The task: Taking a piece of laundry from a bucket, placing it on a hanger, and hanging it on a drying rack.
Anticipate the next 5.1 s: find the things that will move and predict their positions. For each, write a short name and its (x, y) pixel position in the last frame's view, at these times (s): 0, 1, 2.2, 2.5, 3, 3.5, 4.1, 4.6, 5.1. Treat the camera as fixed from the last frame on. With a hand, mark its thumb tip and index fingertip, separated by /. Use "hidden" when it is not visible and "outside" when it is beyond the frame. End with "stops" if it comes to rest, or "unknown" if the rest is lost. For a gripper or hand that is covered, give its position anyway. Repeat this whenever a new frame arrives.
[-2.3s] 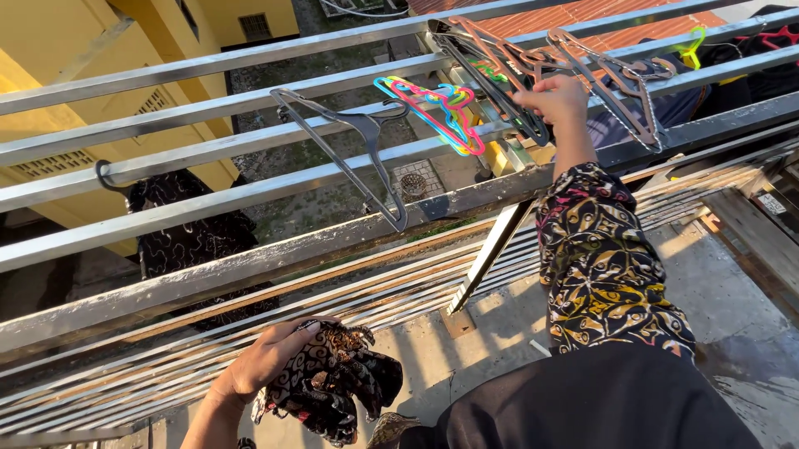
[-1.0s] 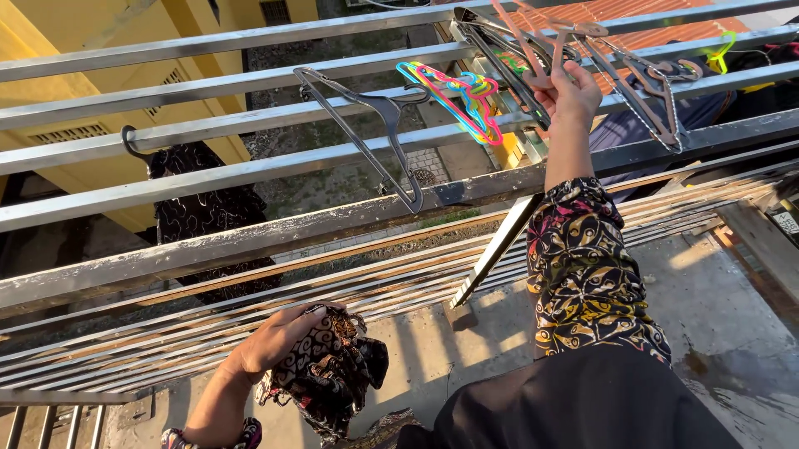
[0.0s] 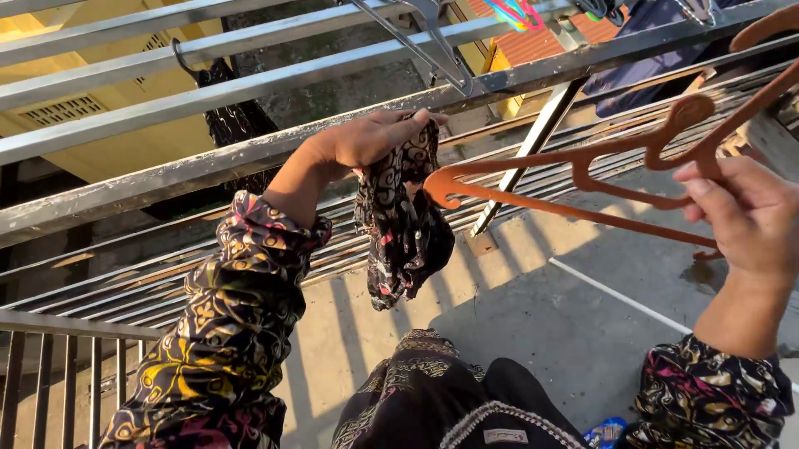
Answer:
dark floral batik shirt: (402, 212) (385, 264) (401, 283) (404, 285) (391, 285) (388, 289) (386, 293) (389, 287) (390, 274)
orange-brown plastic hanger: (637, 168) (512, 200) (451, 208) (450, 224) (427, 215) (425, 234) (417, 241) (403, 235) (394, 230)
left hand: (427, 113)/(442, 128) (454, 192)/(470, 160) (370, 196)/(412, 163) (370, 216)/(412, 191) (360, 215)/(362, 194) (362, 223)/(360, 227) (346, 219)/(350, 225) (326, 201)/(331, 213) (318, 198)/(322, 217)
right hand: (696, 174)/(685, 168) (535, 222)/(525, 224) (538, 232)/(541, 220) (556, 207)/(552, 223) (513, 234)/(515, 213) (495, 212)/(495, 221) (461, 233)/(470, 226) (481, 215)/(477, 215) (475, 229)/(487, 220)

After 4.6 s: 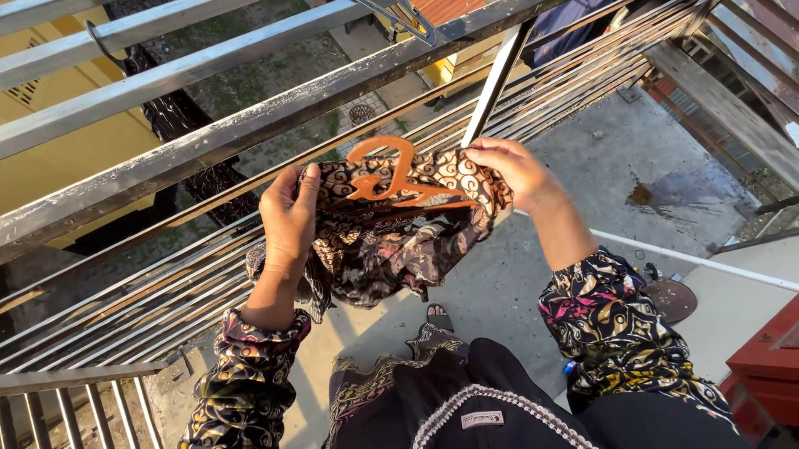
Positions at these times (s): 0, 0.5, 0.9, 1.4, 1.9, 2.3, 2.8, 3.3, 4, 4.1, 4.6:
dark floral batik shirt: (393, 243) (392, 230) (388, 217) (411, 217) (484, 239) (503, 232) (553, 205) (563, 218) (580, 205) (580, 202) (582, 214)
orange-brown plastic hanger: (397, 190) (388, 186) (398, 177) (435, 160) (513, 166) (557, 163) (599, 137) (618, 132) (618, 137) (604, 137) (597, 134)
left hand: (313, 168)/(320, 180) (305, 165)/(312, 185) (323, 145)/(331, 164) (367, 159)/(356, 155) (425, 165)/(421, 173) (437, 197)/(439, 189) (445, 192)/(435, 189) (445, 174)/(445, 160) (507, 168)/(502, 171) (526, 155)/(521, 157) (524, 166)/(517, 152)
right hand: (469, 155)/(463, 157) (464, 171)/(475, 160) (460, 158)/(457, 151) (471, 163)/(474, 157) (545, 162)/(550, 154) (589, 154)/(589, 149) (632, 133)/(635, 129) (648, 129)/(653, 123) (645, 141)/(647, 134) (635, 144)/(637, 135) (627, 146)/(628, 140)

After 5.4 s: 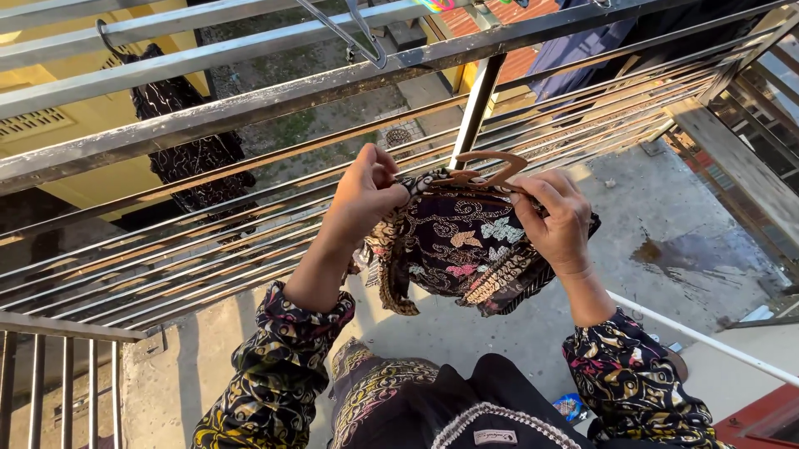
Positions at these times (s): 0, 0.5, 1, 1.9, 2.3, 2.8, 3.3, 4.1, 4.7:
dark floral batik shirt: (462, 247) (465, 253) (470, 251) (452, 240) (459, 238) (458, 262) (459, 265) (490, 254) (470, 251)
orange-brown plastic hanger: (487, 185) (493, 186) (495, 189) (469, 179) (463, 200) (478, 250) (473, 229) (500, 199) (555, 192)
left hand: (400, 194)/(396, 174) (393, 207)/(396, 183) (420, 200)/(423, 184) (406, 196)/(414, 188) (410, 195)/(413, 192) (420, 222)/(432, 228) (416, 216)/(424, 216) (457, 200)/(450, 167) (328, 162)/(336, 152)
right hand: (515, 190)/(514, 184) (521, 194)/(519, 189) (523, 192)/(520, 185) (541, 168)/(541, 171) (525, 176)/(518, 186) (478, 213)/(476, 218) (552, 235)/(506, 197) (524, 160)/(514, 176) (611, 126)/(586, 121)

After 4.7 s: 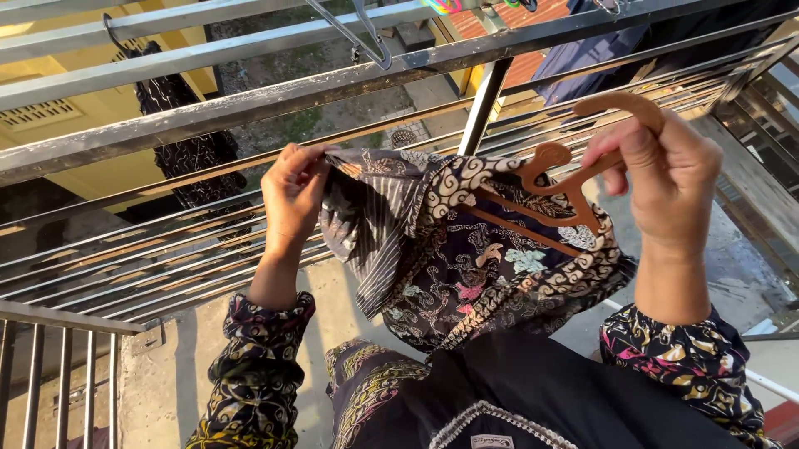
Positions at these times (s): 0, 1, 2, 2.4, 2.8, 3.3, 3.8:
dark floral batik shirt: (468, 256) (453, 238) (411, 223) (418, 257) (382, 256) (306, 214) (240, 172)
orange-brown plastic hanger: (556, 200) (466, 158) (388, 144) (424, 188) (389, 169) (314, 103) (91, 48)
left hand: (330, 161)/(337, 151) (421, 164)/(418, 157) (359, 154)/(357, 143) (388, 196)/(387, 182) (347, 188)/(337, 162) (204, 259)/(181, 238) (273, 309)/(235, 275)
right hand: (614, 134)/(589, 129) (511, 199)/(540, 188) (537, 166)/(558, 121) (495, 211)/(485, 185) (436, 207)/(432, 190) (376, 139)/(357, 115) (195, 73)/(166, 42)

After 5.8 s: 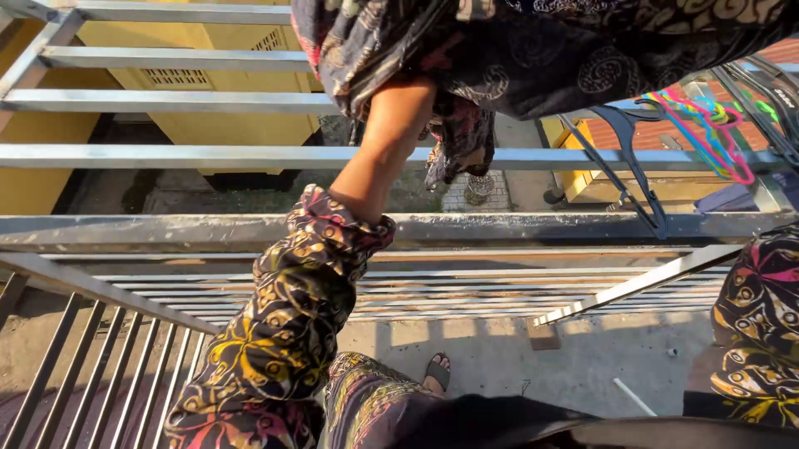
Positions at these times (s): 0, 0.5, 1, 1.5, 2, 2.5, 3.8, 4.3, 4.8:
dark floral batik shirt: (487, 62) (524, 80) (498, 78) (488, 70) (452, 111) (452, 130) (464, 164) (431, 160) (405, 172)
orange-brown plastic hanger: hidden hidden (581, 8) (577, 23) (485, 94) (475, 109) (457, 136) (446, 131) (432, 133)
black patterned garment on a black hanger: (360, 160) (360, 160) (360, 160) (360, 160) (360, 160) (360, 160) (360, 160) (357, 170) (360, 138)
left hand: (414, 71)/(410, 51) (458, 142)/(461, 134) (475, 147)/(482, 138) (468, 158)/(448, 170) (402, 78)/(404, 66) (463, 84)/(478, 78) (473, 103)/(486, 77) (377, 91)/(373, 78) (406, 101)/(401, 88)

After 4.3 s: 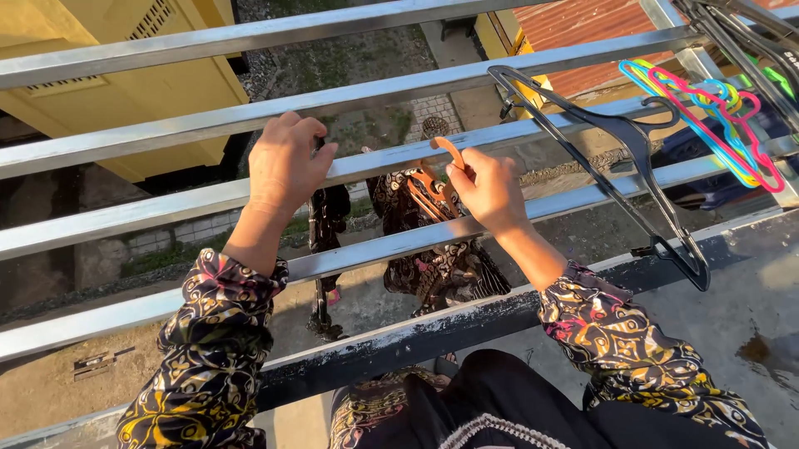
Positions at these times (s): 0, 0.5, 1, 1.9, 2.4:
dark floral batik shirt: (431, 249) (400, 267) (399, 271) (390, 228) (390, 228)
orange-brown plastic hanger: (434, 190) (416, 192) (405, 199) (406, 189) (406, 189)
black patterned garment on a black hanger: (327, 231) (319, 189) stops
left hand: (334, 151)/(324, 135) (376, 160)/(365, 145) (418, 141)/(424, 145) (430, 153)/(435, 135) (626, 209)/(634, 190)
right hand: (452, 167)/(462, 178) (433, 172)/(445, 166) (424, 164)/(433, 158) (429, 179)/(443, 170) (595, 222)/(598, 226)

